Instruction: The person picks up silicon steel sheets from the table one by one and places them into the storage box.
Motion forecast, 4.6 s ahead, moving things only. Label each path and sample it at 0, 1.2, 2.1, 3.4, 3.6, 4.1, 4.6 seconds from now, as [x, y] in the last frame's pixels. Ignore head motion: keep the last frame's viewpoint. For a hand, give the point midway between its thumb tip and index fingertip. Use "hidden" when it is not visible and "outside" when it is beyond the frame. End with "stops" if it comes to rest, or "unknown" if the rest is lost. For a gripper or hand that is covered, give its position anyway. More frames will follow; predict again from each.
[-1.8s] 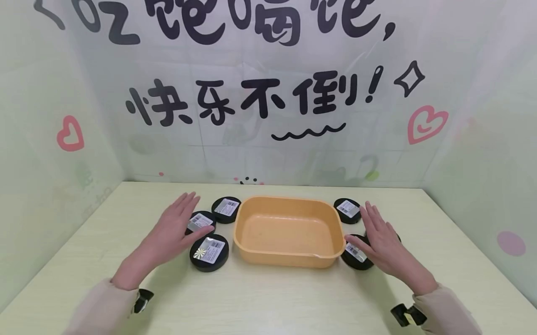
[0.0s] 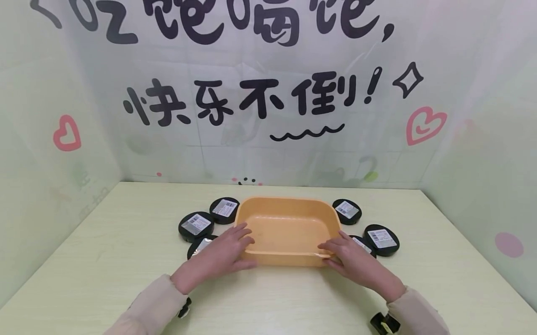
left hand: [248, 251] [229, 214] [229, 215] [231, 211] stops
right hand: [313, 256] [313, 259] [343, 235] [339, 253] [339, 254] [339, 255] [343, 255]

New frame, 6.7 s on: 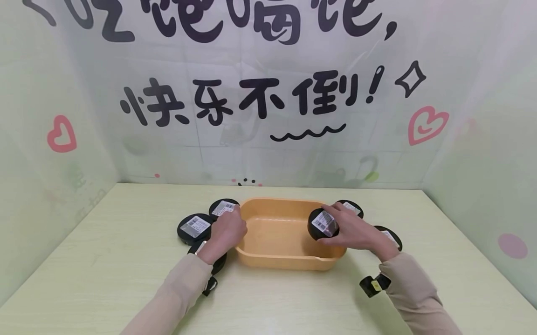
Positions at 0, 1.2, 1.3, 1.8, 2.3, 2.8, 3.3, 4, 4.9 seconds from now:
black round disc with white label: [324, 225] [311, 233] stops
right hand: [313, 223] [299, 233] [299, 234] [297, 235] [296, 236] [294, 236] [295, 234] [303, 220] [345, 218]

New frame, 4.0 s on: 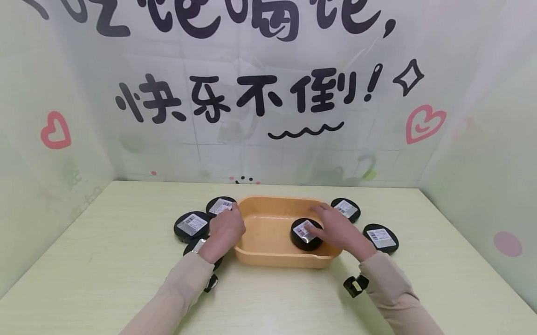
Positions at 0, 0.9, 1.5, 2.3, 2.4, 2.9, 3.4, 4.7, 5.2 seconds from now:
black round disc with white label: [380, 239] [380, 239] [379, 240] [377, 238] [377, 238] [377, 239] [379, 237] [340, 215] [322, 216]
right hand: [301, 218] [343, 217] [358, 232] [365, 236] [366, 237] [367, 236] [368, 236] [330, 214] [312, 214]

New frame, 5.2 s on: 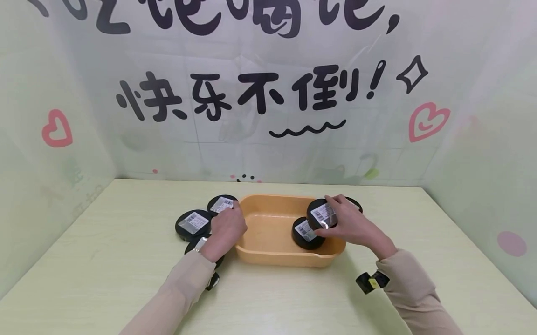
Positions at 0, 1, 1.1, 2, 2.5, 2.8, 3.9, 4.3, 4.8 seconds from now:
black round disc with white label: [323, 215] [311, 224] stops
right hand: [314, 213] [300, 222] [300, 223] [297, 227] [295, 225] [295, 226] [293, 224] [295, 213] [315, 200]

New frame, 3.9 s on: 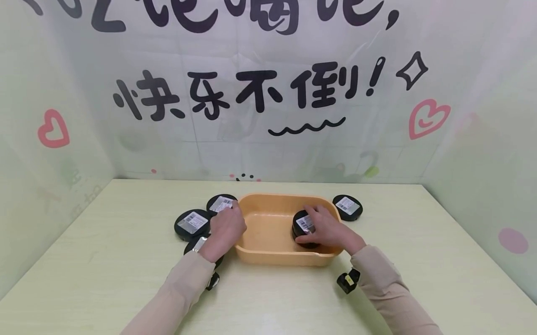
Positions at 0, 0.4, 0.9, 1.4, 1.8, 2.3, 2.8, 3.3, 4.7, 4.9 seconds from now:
right hand: [293, 223] [295, 212] [315, 199] [332, 196] [333, 199] [332, 202] [331, 206] [332, 207] [338, 216] [339, 217]

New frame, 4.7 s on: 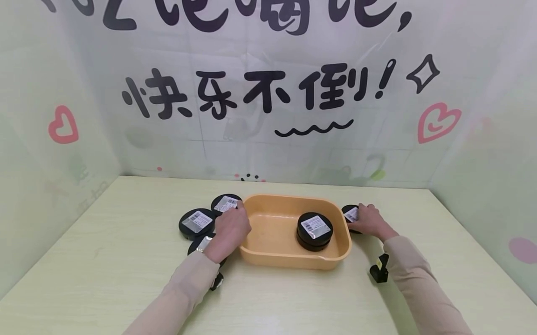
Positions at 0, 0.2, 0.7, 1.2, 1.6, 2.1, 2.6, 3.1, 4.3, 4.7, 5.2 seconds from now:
black round disc with white label: [355, 218] [357, 218] [360, 212] [358, 205] [345, 204] [330, 208] [317, 215] [312, 219] stops
right hand: [343, 219] [344, 220] [351, 210] [349, 203] [337, 201] [320, 206] [307, 213] [300, 219] stops

